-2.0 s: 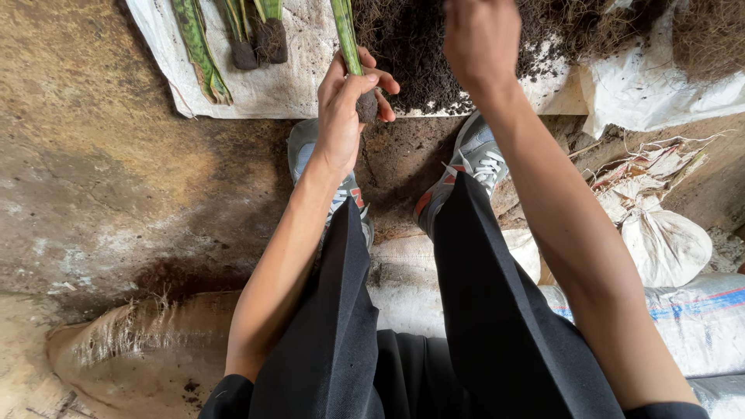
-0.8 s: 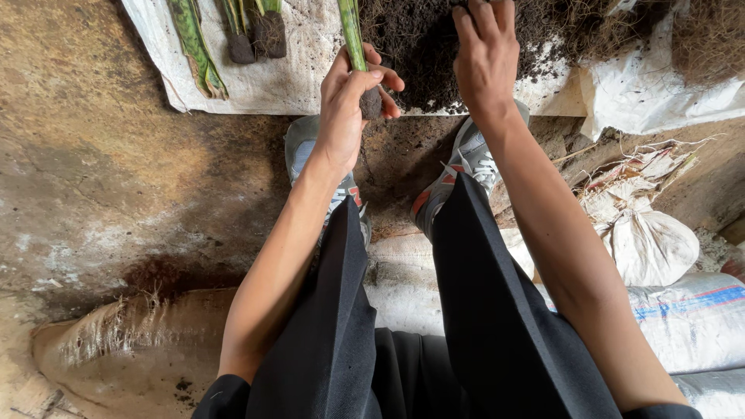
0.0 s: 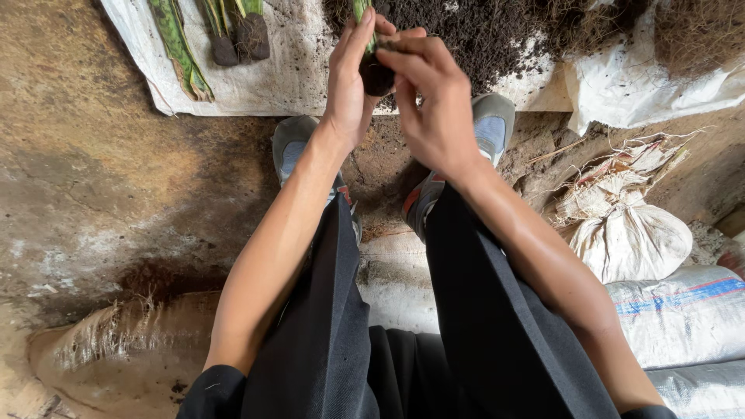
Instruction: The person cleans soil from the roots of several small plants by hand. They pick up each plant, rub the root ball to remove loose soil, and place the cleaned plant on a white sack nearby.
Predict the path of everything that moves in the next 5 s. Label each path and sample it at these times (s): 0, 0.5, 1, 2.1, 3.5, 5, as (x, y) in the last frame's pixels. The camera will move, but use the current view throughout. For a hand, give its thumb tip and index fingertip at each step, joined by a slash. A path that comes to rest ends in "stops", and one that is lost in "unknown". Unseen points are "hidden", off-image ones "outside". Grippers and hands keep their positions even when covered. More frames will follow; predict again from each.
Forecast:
snake plant cutting with soil root ball: (371, 58) (351, 38) (349, 26) (383, 31) (379, 30) (368, 53)
left hand: (364, 26)/(387, 35) (367, 27)/(381, 53) (355, 14)/(366, 62) (367, 32)/(402, 61) (357, 31)/(401, 52) (336, 20)/(382, 59)
right hand: (402, 79)/(382, 51) (387, 118)/(382, 80) (414, 75)/(439, 28) (394, 108)/(387, 60) (390, 97)/(384, 53) (375, 116)/(389, 58)

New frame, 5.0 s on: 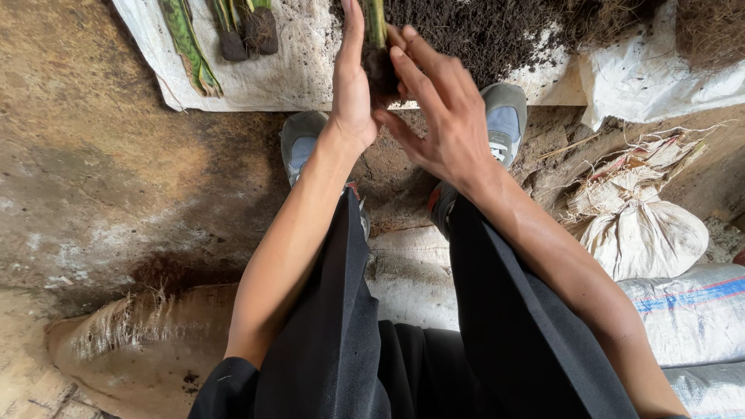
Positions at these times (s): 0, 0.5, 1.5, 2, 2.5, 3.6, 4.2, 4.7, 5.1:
snake plant cutting with soil root ball: (377, 49) (361, 28) (336, 22) (342, 31) (356, 36) (348, 31) (400, 36) (452, 38) (465, 42)
left hand: (345, 16)/(391, 55) (343, 10)/(362, 60) (357, 19)/(358, 0) (359, 18)/(368, 18) (327, 7)/(375, 25) (365, 16)/(378, 47) (343, 39)/(417, 20) (345, 53)/outside (353, 51)/(417, 17)
right hand: (384, 112)/(399, 54) (382, 115)/(375, 76) unknown

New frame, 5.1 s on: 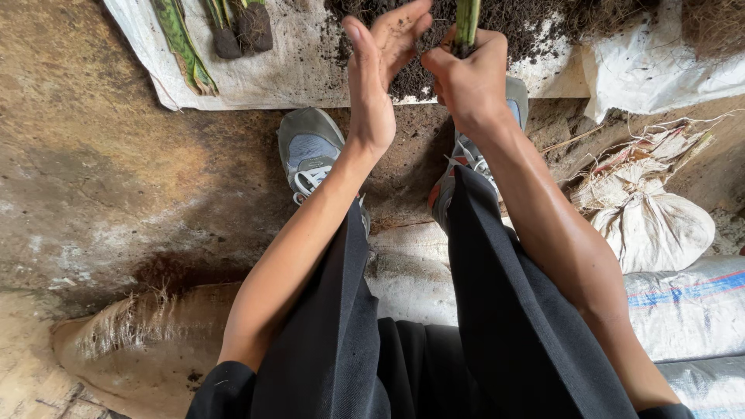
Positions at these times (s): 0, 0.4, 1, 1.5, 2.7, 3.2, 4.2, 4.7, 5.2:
snake plant cutting with soil root ball: (464, 35) (407, 30) (348, 19) (418, 29) (343, 13) (438, 39) (358, 32) (361, 30) (409, 33)
left hand: (349, 47)/(415, 10) (357, 23)/outside (366, 10)/(381, 45) (373, 46)/outside (368, 10)/(369, 54) (387, 59)/outside outside/(378, 18) (354, 12)/(379, 51) (381, 46)/outside
right hand: (424, 49)/(441, 63) (391, 84)/(421, 10) (440, 36)/outside (404, 37)/(396, 48) (412, 62)/outside (417, 29)/(418, 55) (411, 73)/(413, 17) (433, 48)/outside (405, 46)/(398, 68)

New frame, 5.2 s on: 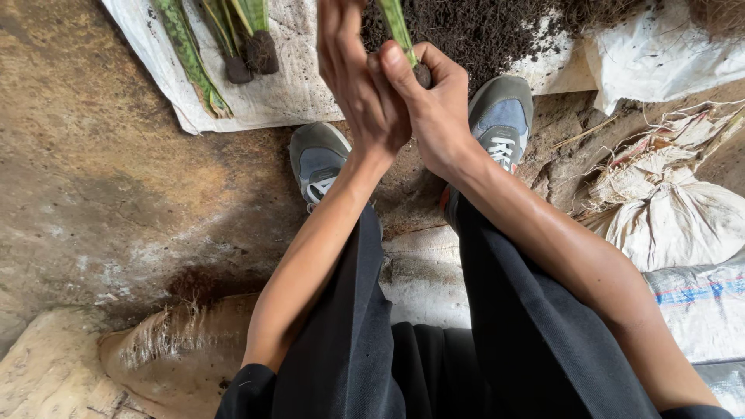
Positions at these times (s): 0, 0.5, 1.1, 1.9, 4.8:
snake plant cutting with soil root ball: (404, 44) (468, 31) (358, 50) (424, 31) (341, 61)
left hand: (377, 60)/(352, 4) (369, 49)/(425, 26) (316, 19)/(370, 42) (393, 62)/(423, 14) (330, 26)/(376, 25)
right hand: (399, 57)/(397, 79) (439, 46)/(446, 53) (391, 84)/(393, 40) (416, 53)/(407, 19) outside

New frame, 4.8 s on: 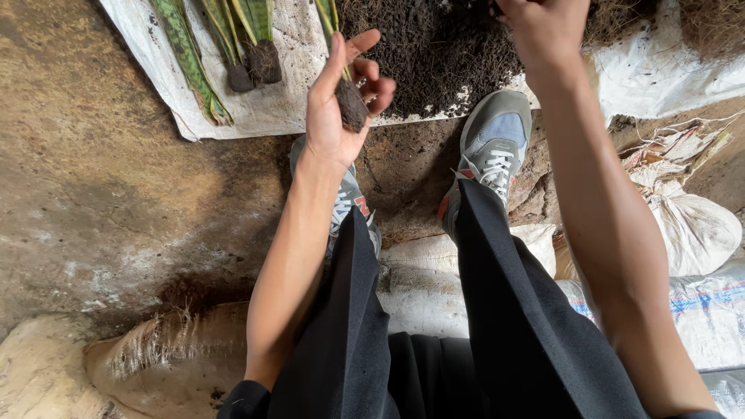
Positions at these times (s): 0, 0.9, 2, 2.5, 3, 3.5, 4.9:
snake plant cutting with soil root ball: (343, 72) (364, 55) (331, 37) (422, 56) (459, 46) (343, 54) (354, 65)
left hand: (334, 38)/(379, 38) (357, 36)/(399, 9) (347, 39)/(357, 92) (371, 79)/(409, 25) (331, 75)/(383, 27) (315, 45)/(371, 34) (340, 43)/(381, 29)
right hand: outside outside (444, 78)/(501, 7) (390, 74)/(379, 53) (411, 60)/(437, 81) (362, 127)/(378, 55) (421, 93)/(414, 76)

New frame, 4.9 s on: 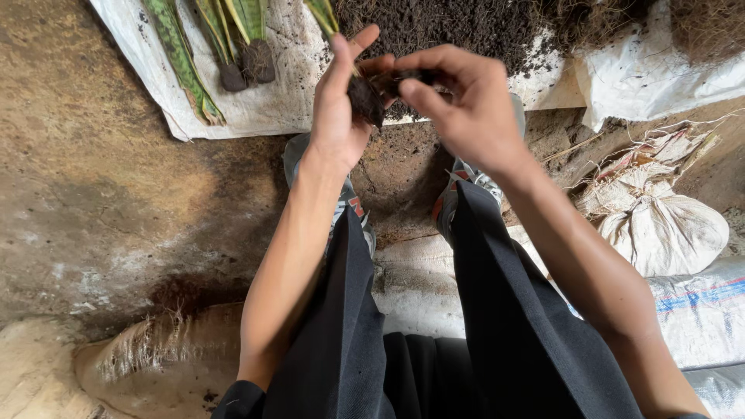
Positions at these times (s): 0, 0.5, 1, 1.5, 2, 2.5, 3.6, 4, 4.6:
snake plant cutting with soil root ball: (350, 68) (356, 68) (359, 66) (377, 65) (386, 60) (377, 50) (370, 46) (401, 60) (395, 55)
left hand: (336, 45)/(377, 30) (358, 50)/(392, 64) (345, 40)/(373, 68) (408, 60)/(436, 51) (411, 46)/(417, 99) (348, 0)/(381, 70) (397, 23)/(408, 75) (435, 48)/(445, 100) (434, 39)/(436, 100)
right hand: (418, 96)/(410, 79) (400, 122)/(375, 96) (426, 95)/(437, 36) (435, 87)/(410, 47) (505, 126)/(468, 25) (466, 64)/(455, 16) (495, 91)/(443, 8) (500, 115)/(469, 45) (539, 80)/outside

